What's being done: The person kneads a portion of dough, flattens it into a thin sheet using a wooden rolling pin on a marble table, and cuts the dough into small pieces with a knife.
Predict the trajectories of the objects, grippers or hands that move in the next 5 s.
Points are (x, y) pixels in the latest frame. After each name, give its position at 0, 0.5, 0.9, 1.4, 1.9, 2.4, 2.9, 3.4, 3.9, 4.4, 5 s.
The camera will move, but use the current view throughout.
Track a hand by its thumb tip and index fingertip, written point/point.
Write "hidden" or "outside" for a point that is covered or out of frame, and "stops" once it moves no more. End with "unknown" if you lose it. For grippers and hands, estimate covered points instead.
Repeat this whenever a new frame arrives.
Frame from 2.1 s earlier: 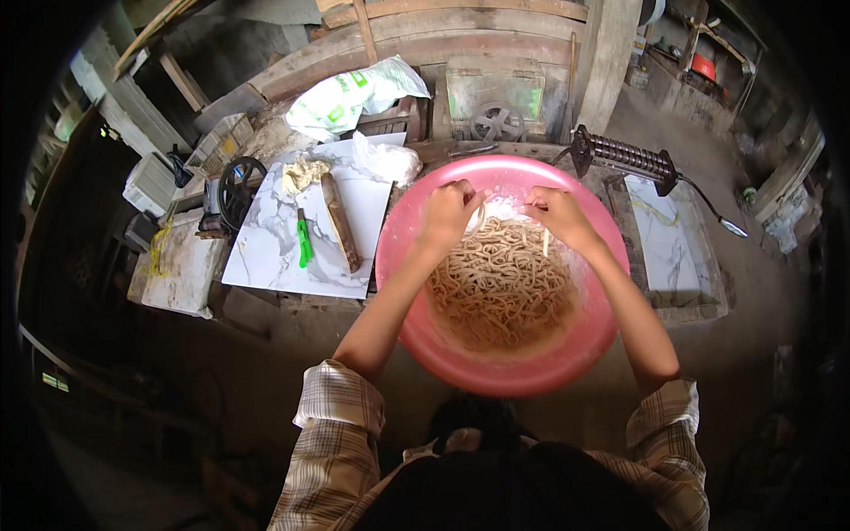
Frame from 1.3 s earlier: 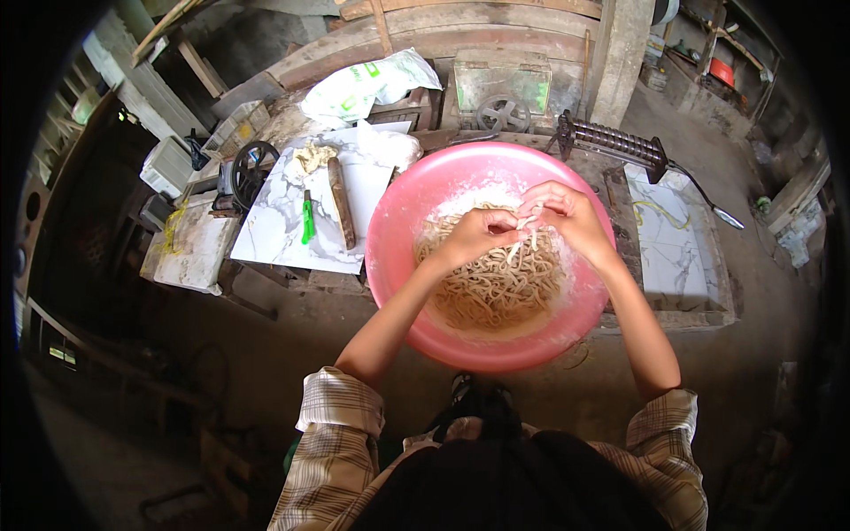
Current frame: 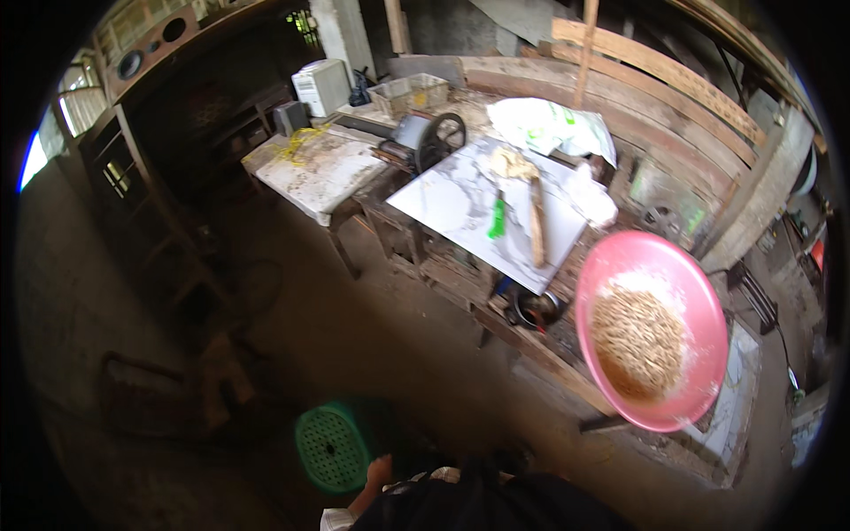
large lump of dough: (511, 166) (511, 166) (511, 166) (515, 169) (523, 190) (513, 174) (500, 158) (497, 171) (504, 173) stops
left hand: (393, 459)/(389, 458) (380, 411)/(377, 411) (409, 236)/(409, 236) (504, 163)/(504, 158) (529, 173)/(524, 181) (504, 177)/(519, 166) (502, 167)/(507, 151) (507, 156)/(509, 168) (510, 152)/(509, 168) (517, 172)/(525, 172) (525, 167)/(520, 167)
right hand: (546, 474)/(543, 478) (521, 426)/(516, 430) (447, 248)/(442, 249) (529, 172)/(548, 170) (540, 178)/(547, 187) (529, 162)/(530, 174) (514, 147)/(518, 161) (514, 159)/(513, 165) (529, 159)/(523, 171) (498, 179)/(529, 177) (510, 179)/(527, 183)

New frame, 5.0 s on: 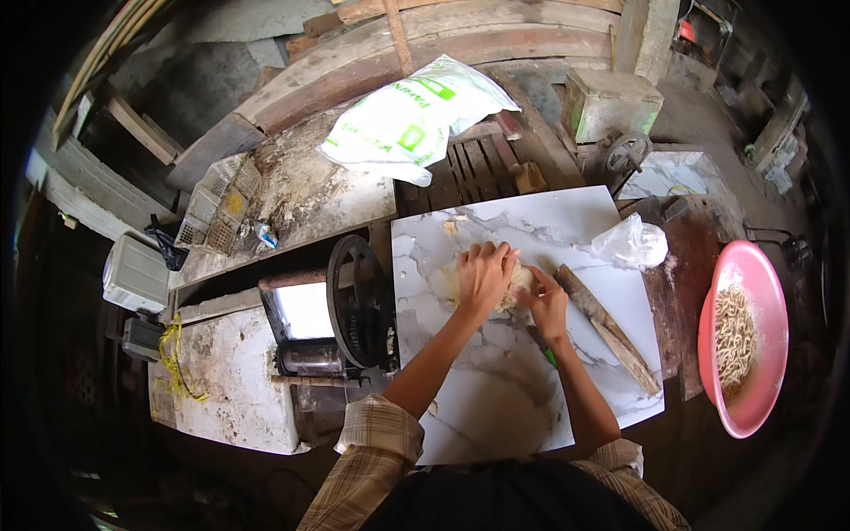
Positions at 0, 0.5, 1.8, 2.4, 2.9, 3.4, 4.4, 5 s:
large lump of dough: (505, 287) (493, 284) (504, 264) (492, 286) stops
small piece of dough: hidden (524, 290) (578, 289) (573, 336) (540, 367) (531, 395) (540, 392) (590, 387)
left hand: (515, 253)/(504, 254) (523, 316)/(530, 275) (524, 271)/(506, 238) (573, 301)/(566, 271) (490, 322)/(517, 357) (440, 436)/(430, 363) (514, 359)/(542, 362) (515, 386)/(526, 318)
right hand: (513, 290)/(528, 270) (522, 293)/(526, 272) (601, 256)/(586, 278) (594, 303)/(595, 275) (605, 348)/(595, 320) (561, 361)/(528, 382) (575, 396)/(564, 367) (619, 347)/(590, 366)

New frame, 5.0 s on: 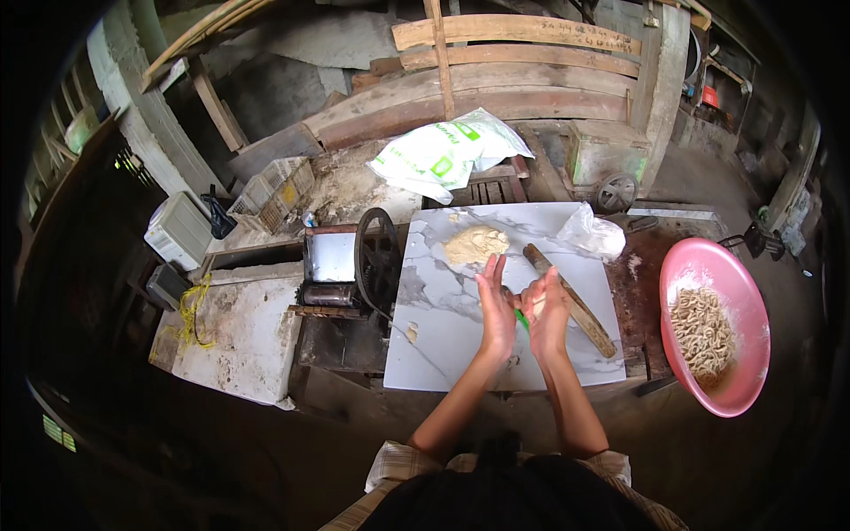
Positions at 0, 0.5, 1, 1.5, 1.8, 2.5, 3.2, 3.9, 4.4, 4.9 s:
small piece of dough: (537, 305) (490, 300) (474, 300) (480, 312) (464, 317) (496, 314) (486, 289) (482, 325) stops
left hand: (469, 272)/(491, 255) (488, 269)/(482, 241) (443, 254)/(451, 239) (443, 263)/(484, 263) (432, 255)/(476, 255) (419, 270)/(449, 258) (477, 280)/(495, 263) (478, 320)/(479, 311) (479, 348)/(481, 316) (481, 341)/(483, 308)
right hand: (557, 271)/(535, 286) (497, 270)/(503, 239) (486, 287)/(479, 269) (493, 280)/(473, 263) (467, 307)/(460, 281) (528, 281)/(514, 307) (487, 302)/(496, 274) (487, 325)/(491, 315) (485, 348)/(484, 318) (497, 337)/(490, 310)

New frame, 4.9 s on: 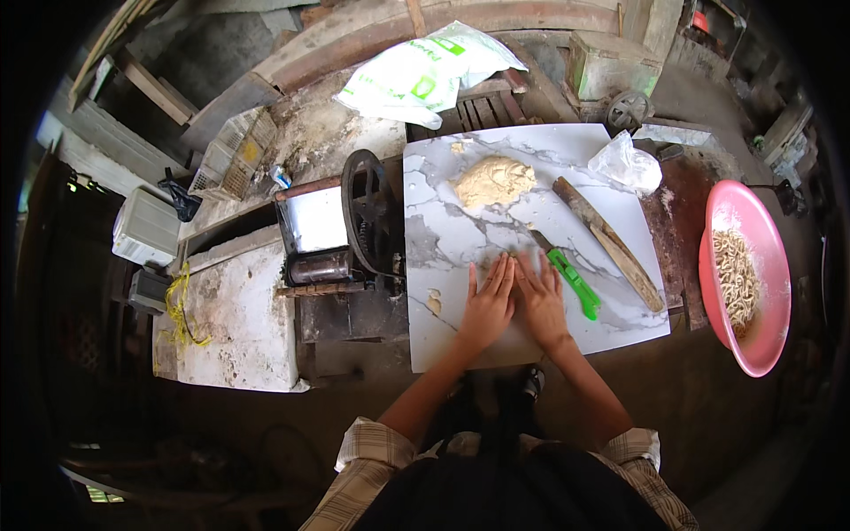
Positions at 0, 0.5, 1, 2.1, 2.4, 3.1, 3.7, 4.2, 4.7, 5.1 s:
wooden rolling pin: (608, 243) (608, 243) (608, 243) (608, 243) (608, 243) (584, 242) (542, 272) (533, 277) stops
green-handled knife: (567, 273) (567, 273) (567, 273) (555, 262) (620, 240) (631, 237) stops
left hand: (510, 298)/(509, 260) (512, 313)/(504, 276) (505, 309)/(501, 275) (564, 291)/(578, 268) (618, 252)/(632, 237) (596, 237)/(598, 224) (476, 247)/(471, 264) (486, 216)/(466, 192) (481, 215)/(454, 193) (478, 229)/(444, 210)
right hand: (527, 291)/(517, 260) (540, 304)/(531, 274) (512, 304)/(506, 274) (565, 289)/(577, 270) (623, 261)/(636, 245) (594, 267)/(605, 248) (535, 259)/(549, 264) (529, 239)/(534, 232) (525, 232)/(540, 208) (519, 233)/(538, 207)

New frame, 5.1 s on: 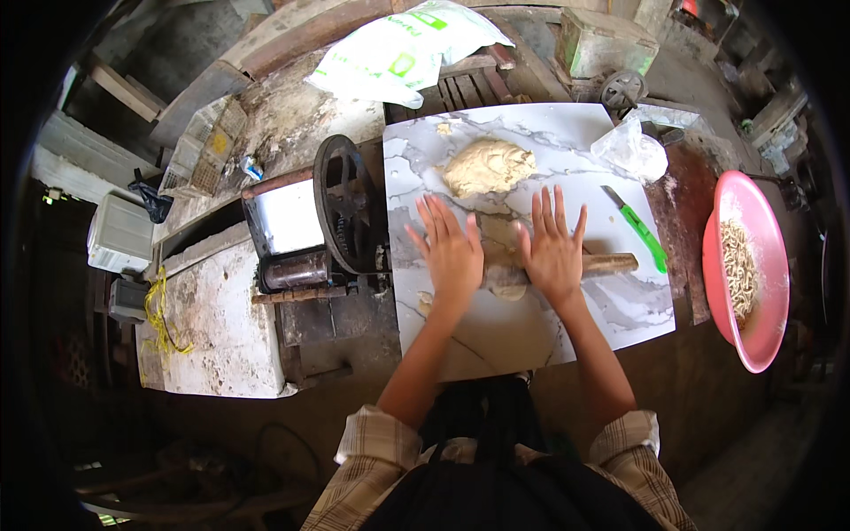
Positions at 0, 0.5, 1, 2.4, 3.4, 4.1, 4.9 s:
wooden rolling pin: (534, 271) (531, 268) (531, 274) (532, 296) (529, 281) (532, 290) (521, 251)
left hand: (472, 220)/(433, 199) (472, 219)/(434, 198) (482, 225)/(448, 199) (490, 265)/(458, 239) (484, 256)/(456, 230) (490, 281)/(461, 255) (461, 224)/(429, 207)
right hand: (519, 224)/(539, 194) (516, 226)/(538, 195) (518, 237)/(540, 213) (521, 277)/(542, 249) (517, 256)/(529, 228) (519, 282)/(526, 254) (500, 217)/(511, 191)

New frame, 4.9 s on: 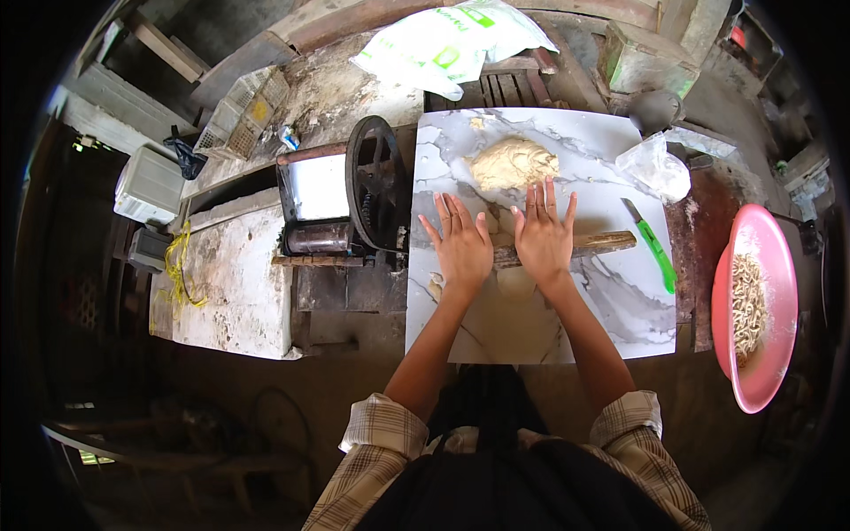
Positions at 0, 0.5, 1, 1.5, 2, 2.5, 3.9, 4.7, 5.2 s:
wooden rolling pin: (534, 251) (533, 253) (537, 263) (534, 299) (539, 297) (546, 292) (546, 275) (546, 280) (543, 261)
left hand: (480, 217)/(452, 197) (487, 209)/(463, 180) (491, 219)/(468, 188) (495, 301)/(487, 272) (490, 291)/(481, 269) (495, 255)/(469, 215) (505, 220)/(480, 186) (497, 231)/(468, 201) (495, 201)/(460, 176)
right hand: (518, 216)/(532, 192) (530, 216)/(543, 195) (536, 227)/(552, 207) (528, 303)/(543, 268) (538, 310)/(544, 289) (542, 257)/(562, 233) (540, 237)/(574, 210) (538, 251)/(566, 223) (541, 216)/(567, 192)

